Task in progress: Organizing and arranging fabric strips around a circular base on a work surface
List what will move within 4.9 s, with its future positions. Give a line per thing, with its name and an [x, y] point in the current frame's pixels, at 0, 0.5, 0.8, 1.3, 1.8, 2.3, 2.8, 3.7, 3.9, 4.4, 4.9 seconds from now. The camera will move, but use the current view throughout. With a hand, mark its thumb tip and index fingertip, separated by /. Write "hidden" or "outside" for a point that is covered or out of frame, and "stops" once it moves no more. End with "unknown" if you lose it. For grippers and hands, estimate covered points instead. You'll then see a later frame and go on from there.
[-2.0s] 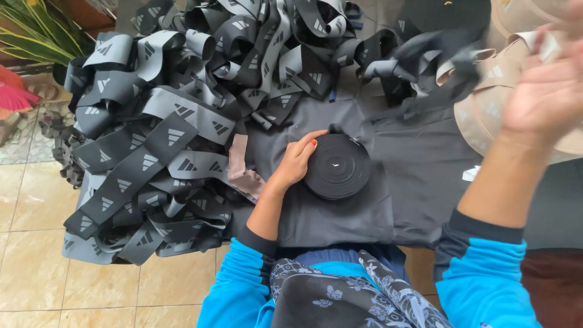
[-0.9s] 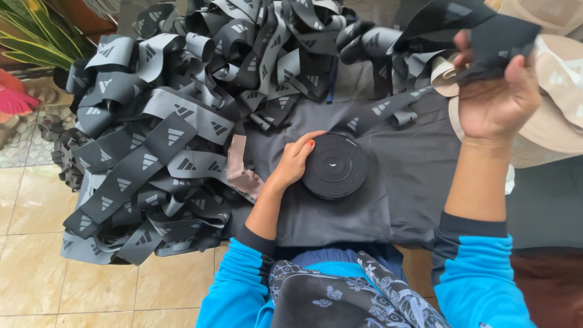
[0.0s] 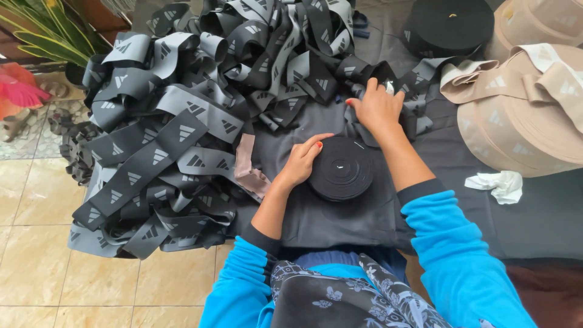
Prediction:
small tangle of black and grey logo strip: [387, 96] [449, 57] [483, 73] [437, 86] [407, 126] [418, 115] [408, 115] [406, 112] [406, 117] stops
right hand: [352, 101]/[372, 88] [508, 50]/[514, 33] [580, 53]/[566, 8] [503, 39]/[492, 39] [479, 70]/[517, 29] [401, 105]/[403, 96] [426, 71]/[467, 42] [421, 118]/[438, 74] [384, 135]/[396, 95] [348, 158]/[364, 142] [338, 167]/[347, 141]

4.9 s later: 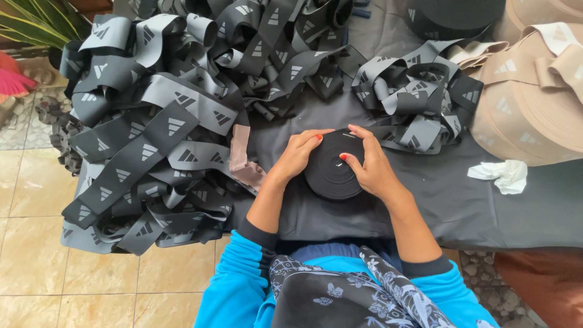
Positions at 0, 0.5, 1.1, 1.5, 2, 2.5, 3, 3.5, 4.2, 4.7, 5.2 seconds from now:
left hand: [319, 136]/[333, 130] [318, 139]/[330, 121] [314, 138]/[334, 130] [316, 139]/[332, 120] [288, 139]/[280, 116] [306, 171]/[298, 148] [325, 134]/[338, 129] [322, 140]/[338, 130] stops
right hand: [340, 155]/[351, 128] [335, 153]/[343, 126] [373, 184]/[372, 155] [344, 198]/[361, 159] [320, 197]/[322, 159] [312, 190]/[324, 160] [313, 193]/[324, 160] [315, 195]/[325, 162] [331, 166]/[349, 137] [323, 173]/[333, 135] [327, 167]/[333, 137]

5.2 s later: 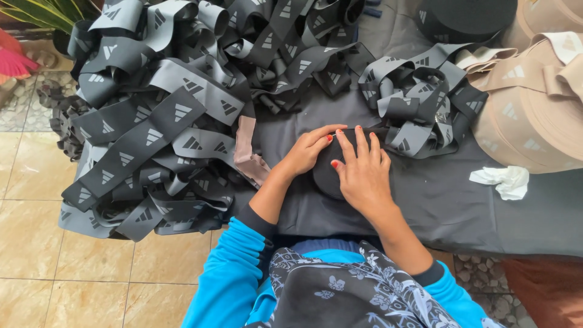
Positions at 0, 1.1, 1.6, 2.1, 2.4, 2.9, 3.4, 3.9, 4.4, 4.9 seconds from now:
right hand: [333, 162]/[340, 132] [412, 123]/[419, 106] [338, 159]/[355, 137] [333, 156]/[350, 135] [333, 156]/[349, 135] [333, 155]/[349, 134] [333, 162]/[339, 136] [326, 164]/[349, 138] [328, 173]/[339, 140] [328, 175]/[345, 139]

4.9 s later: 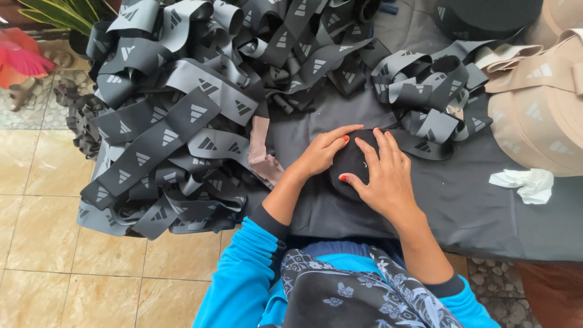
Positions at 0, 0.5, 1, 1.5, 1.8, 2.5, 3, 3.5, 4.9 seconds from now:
right hand: [342, 176]/[360, 140] [343, 171]/[356, 141] [344, 171]/[356, 141] [337, 169]/[354, 141] [338, 169]/[356, 140] [338, 166]/[354, 138] [339, 167]/[355, 140] [341, 173]/[355, 141] [353, 159]/[364, 137]

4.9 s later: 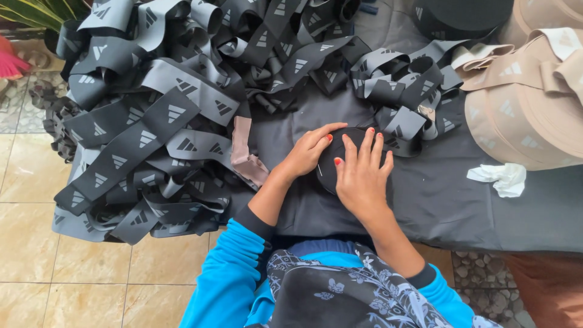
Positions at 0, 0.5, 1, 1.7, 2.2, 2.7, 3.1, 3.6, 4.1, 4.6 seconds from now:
small tangle of black and grey logo strip: [405, 98] [405, 98] [405, 98] [405, 98] [405, 98] [405, 98] [407, 82] [400, 86] stops
right hand: [337, 159]/[346, 136] [326, 171]/[340, 139] [328, 167]/[350, 138] [326, 175]/[340, 137] [327, 174]/[338, 137] [353, 150]/[365, 119] [403, 125]/[412, 108] [345, 152]/[360, 126] [327, 161]/[345, 124] [331, 164]/[355, 127]

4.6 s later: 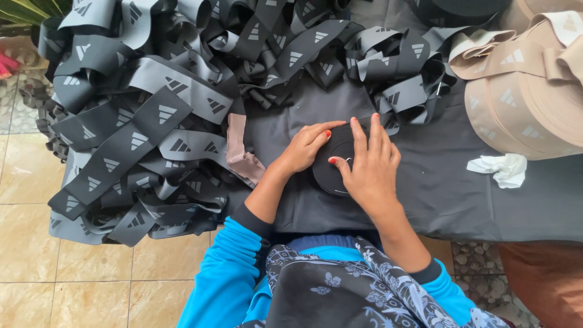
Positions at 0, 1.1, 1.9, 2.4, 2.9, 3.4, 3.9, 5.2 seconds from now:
small tangle of black and grey logo strip: [401, 76] [401, 76] [401, 76] [401, 76] [401, 76] [407, 79] [426, 85] [426, 85]
right hand: [329, 158]/[354, 120] [328, 160]/[346, 128] [328, 166]/[347, 125] [326, 165]/[347, 126] [353, 114]/[368, 85] [431, 90]/[443, 75] [392, 128]/[384, 101] [365, 150]/[411, 85]

